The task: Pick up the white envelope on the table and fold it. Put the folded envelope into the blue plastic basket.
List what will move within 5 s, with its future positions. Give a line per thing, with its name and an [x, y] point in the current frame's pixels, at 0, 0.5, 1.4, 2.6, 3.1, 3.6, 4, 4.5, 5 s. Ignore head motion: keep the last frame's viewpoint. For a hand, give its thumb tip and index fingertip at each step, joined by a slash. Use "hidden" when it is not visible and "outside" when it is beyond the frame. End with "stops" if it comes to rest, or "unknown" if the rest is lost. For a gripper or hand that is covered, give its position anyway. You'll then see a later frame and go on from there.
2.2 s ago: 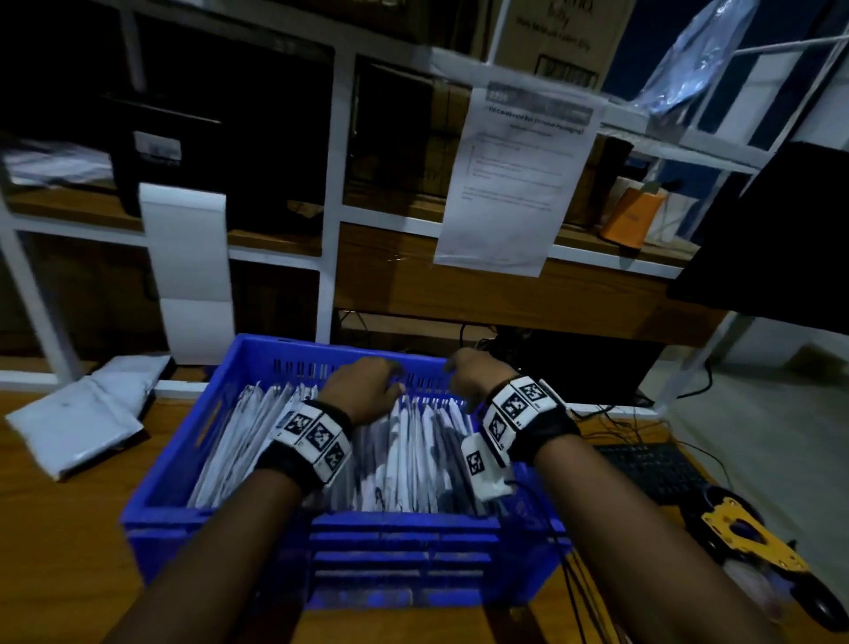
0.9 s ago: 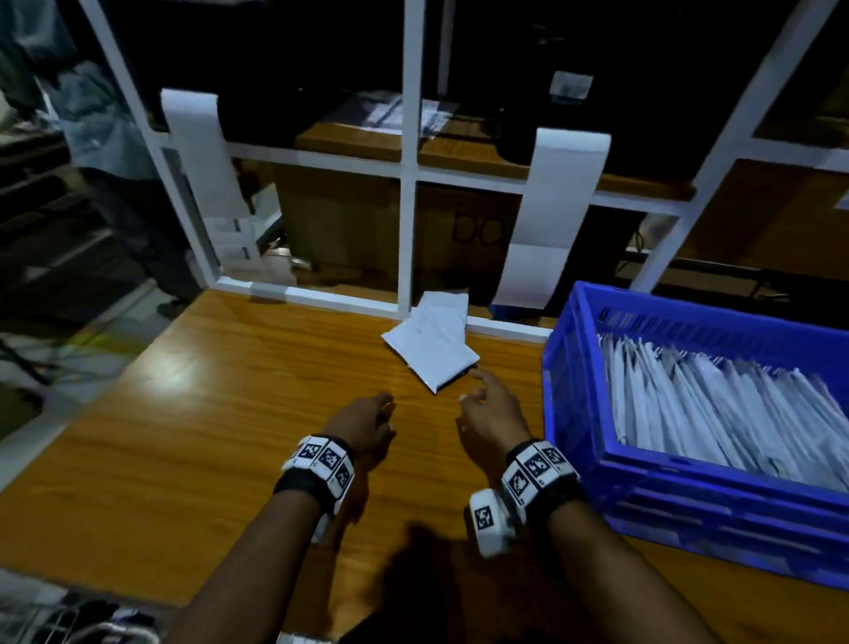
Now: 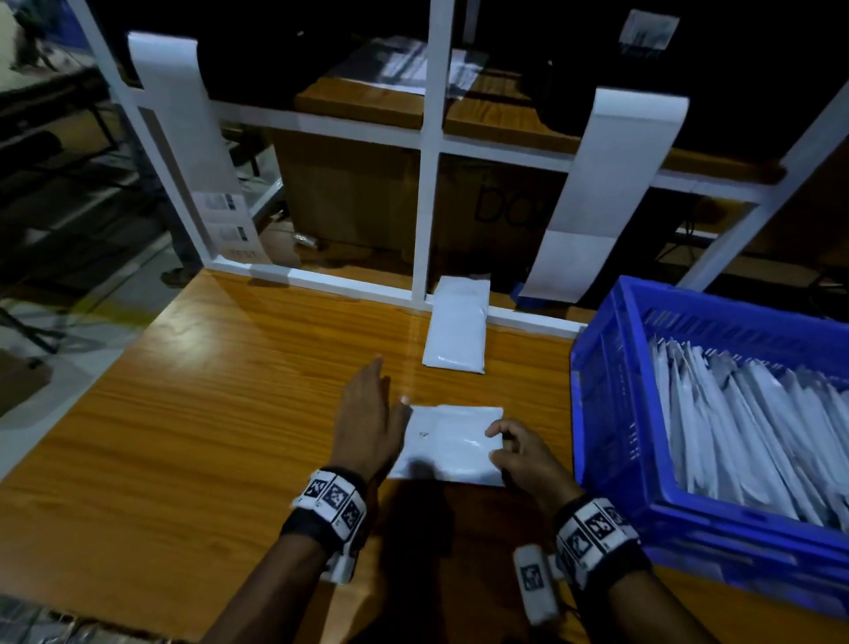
white envelope: [448, 444] [463, 466] [462, 475] [456, 497] [461, 514] [525, 581] outside outside outside
left hand: [405, 395]/[381, 357] [458, 504]/[449, 461] [459, 477]/[452, 444] [453, 501]/[450, 467] [451, 517]/[454, 457] [516, 567]/[511, 534] outside/[692, 637] outside outside
right hand: [497, 454]/[489, 436] [477, 455]/[466, 423] [475, 472]/[481, 437] [471, 518]/[474, 477] [457, 535]/[471, 467] [541, 615]/[558, 577] outside outside outside

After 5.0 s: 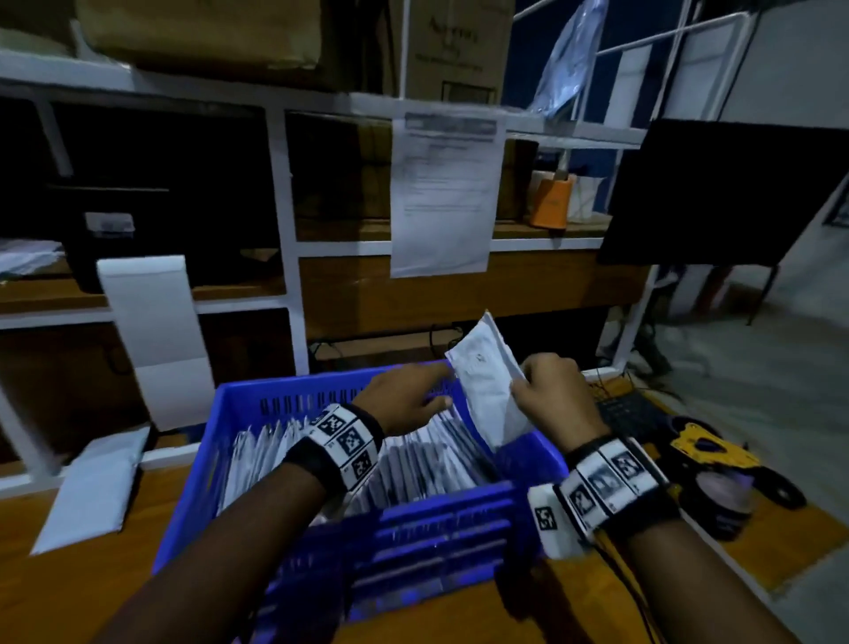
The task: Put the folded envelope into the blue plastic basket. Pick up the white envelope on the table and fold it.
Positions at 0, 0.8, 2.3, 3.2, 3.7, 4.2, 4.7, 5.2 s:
white envelope: [490, 381] [481, 417] hidden hidden hidden hidden hidden hidden
white envelope: [93, 490] [93, 490] [93, 490] [93, 490] [102, 514] [93, 529] [80, 546] [59, 626]
left hand: [450, 397]/[449, 374] [458, 441]/[459, 426] [142, 399]/[144, 383] [55, 561]/[64, 496] [23, 606]/[60, 584] [28, 619]/[52, 603] [27, 568]/[47, 543] [32, 631]/[53, 583]
right hand: [520, 383]/[531, 397] [480, 387]/[479, 382] [197, 364]/[199, 363] [84, 527]/[94, 502] [122, 555]/[121, 522] [116, 558]/[114, 527] outside/[81, 591] [57, 606]/[96, 599]

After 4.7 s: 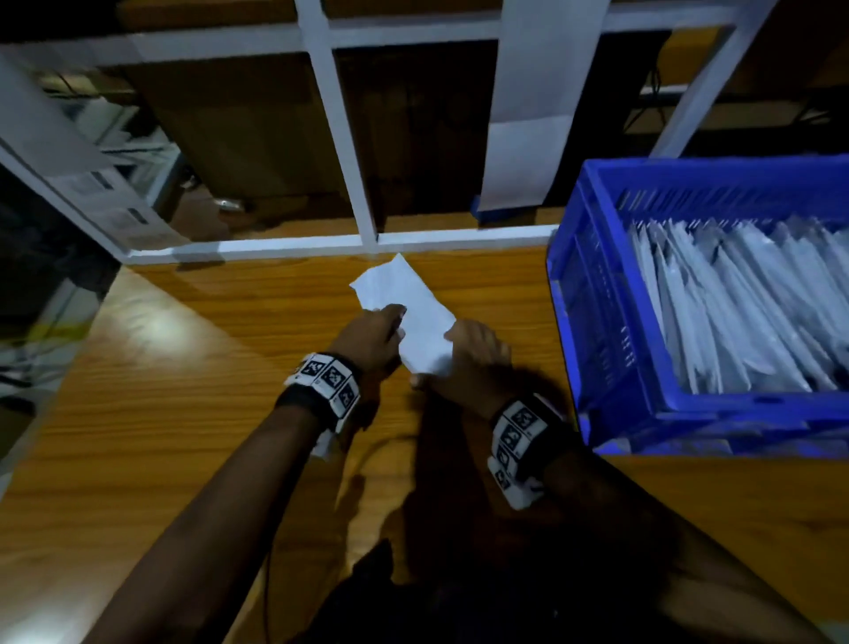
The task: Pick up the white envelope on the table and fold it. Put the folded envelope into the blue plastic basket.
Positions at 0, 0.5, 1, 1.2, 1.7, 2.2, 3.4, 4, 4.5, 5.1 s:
white envelope: [409, 315] [416, 377] [428, 391] [434, 388] [439, 404] [461, 426] [480, 467] [659, 465] outside outside
left hand: [399, 332]/[400, 312] [422, 384]/[423, 349] [423, 391]/[395, 349] [412, 390]/[372, 351] [404, 420]/[380, 348] [453, 424]/[430, 403] [443, 470]/[435, 420] [643, 494]/[652, 457] outside outside
right hand: [407, 379]/[446, 361] [456, 378]/[470, 374] [456, 371]/[462, 343] [472, 359]/[484, 334] [460, 398]/[470, 373] [530, 456]/[500, 456] [490, 498]/[503, 435] [775, 588]/[781, 549] outside outside

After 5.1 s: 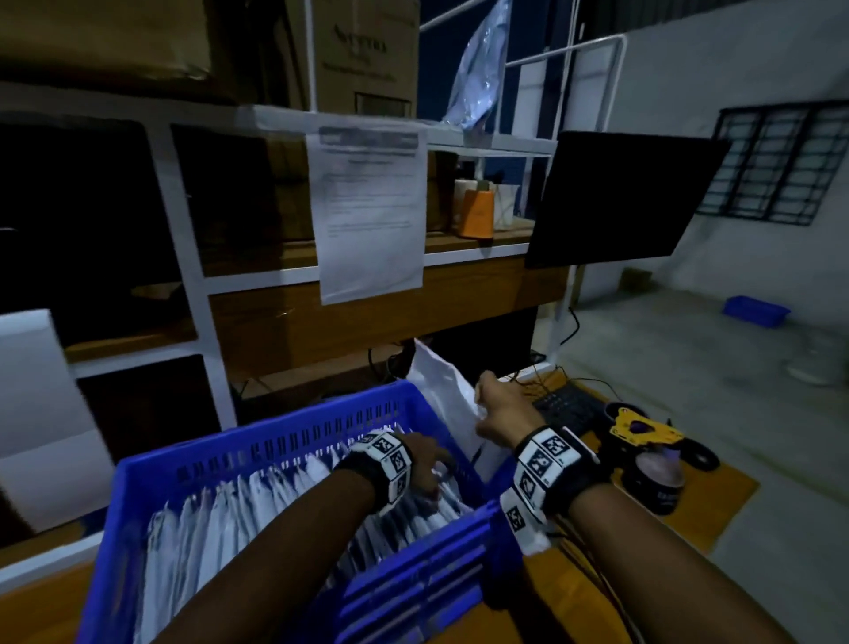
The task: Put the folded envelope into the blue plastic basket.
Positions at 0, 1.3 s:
white envelope: [454, 405] [444, 469]
left hand: [435, 495]/[448, 458] [412, 482]/[430, 442]
right hand: [488, 421]/[482, 400] [456, 450]/[451, 444]

